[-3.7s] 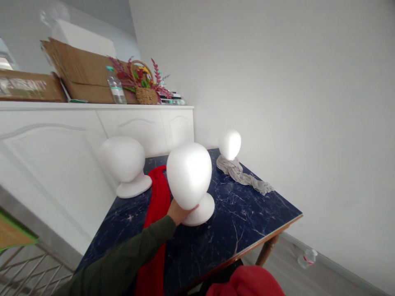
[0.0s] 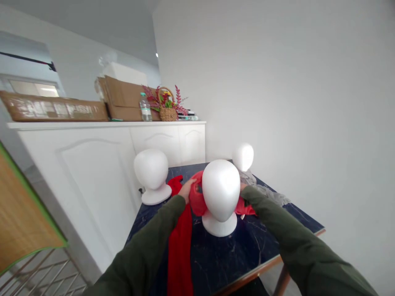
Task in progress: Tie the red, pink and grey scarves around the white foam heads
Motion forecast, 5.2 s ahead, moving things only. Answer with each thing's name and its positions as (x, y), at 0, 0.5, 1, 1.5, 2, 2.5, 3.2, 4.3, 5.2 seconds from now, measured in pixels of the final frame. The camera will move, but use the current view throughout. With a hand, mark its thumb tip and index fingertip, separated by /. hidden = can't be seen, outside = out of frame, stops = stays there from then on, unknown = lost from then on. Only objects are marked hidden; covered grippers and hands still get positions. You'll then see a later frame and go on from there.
white foam head: (221, 193) (221, 193) (221, 193) (221, 193) (221, 193) (221, 193) (216, 193) (214, 193) (259, 169)
pink scarf: (197, 197) (205, 217) (210, 222) (204, 219) (203, 222) (208, 222) (209, 226) (210, 229) (252, 187)
left hand: (200, 181)/(202, 187) (212, 234)/(217, 230) unknown

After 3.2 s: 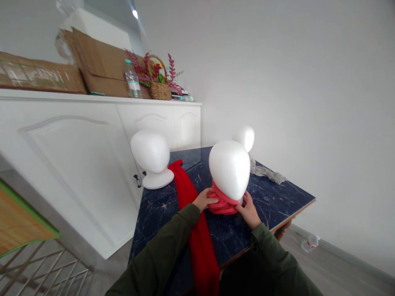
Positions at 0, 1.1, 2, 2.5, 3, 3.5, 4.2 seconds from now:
white foam head: (230, 173) (228, 172) (263, 151) (266, 153) stops
pink scarf: (223, 203) (228, 205) (256, 167) (259, 168) (258, 169) (263, 169) (263, 169)
red scarf: (199, 232) (199, 232) (199, 232) (199, 232) (199, 232) (194, 211) (227, 209)
left hand: (220, 201)/(217, 194) (214, 207)/(221, 199) (213, 196)/(217, 192) (213, 196)/(217, 192) (213, 197)/(217, 193) (194, 196)/(187, 191) (177, 181)/(168, 176)
right hand: (236, 205)/(244, 191) (240, 201)/(243, 190) (259, 171)/(266, 171) (259, 174)/(267, 175) (257, 175)/(266, 175) (250, 186)/(257, 183) (226, 190)/(228, 198)

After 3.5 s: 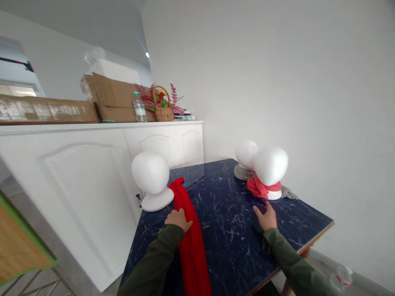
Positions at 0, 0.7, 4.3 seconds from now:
white foam head: (151, 177) (152, 177) (211, 207)
red scarf: (193, 238) (229, 236) (241, 226)
left hand: (192, 220)/(186, 214) (174, 203)/(166, 198) (160, 175)/(168, 177)
right hand: (254, 206)/(262, 202) (228, 212)/(230, 222) (236, 176)/(236, 173)

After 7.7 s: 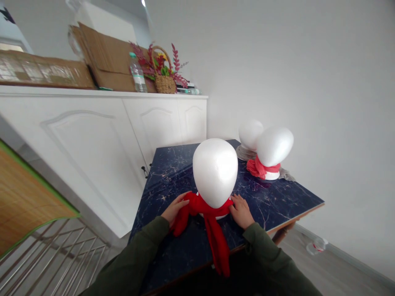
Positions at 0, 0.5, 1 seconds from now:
white foam head: (215, 176) (290, 182) (304, 173)
red scarf: (208, 213) (264, 215) (287, 203)
left hand: (191, 201)/(193, 193) (255, 219)/(258, 201) (283, 208)/(282, 194)

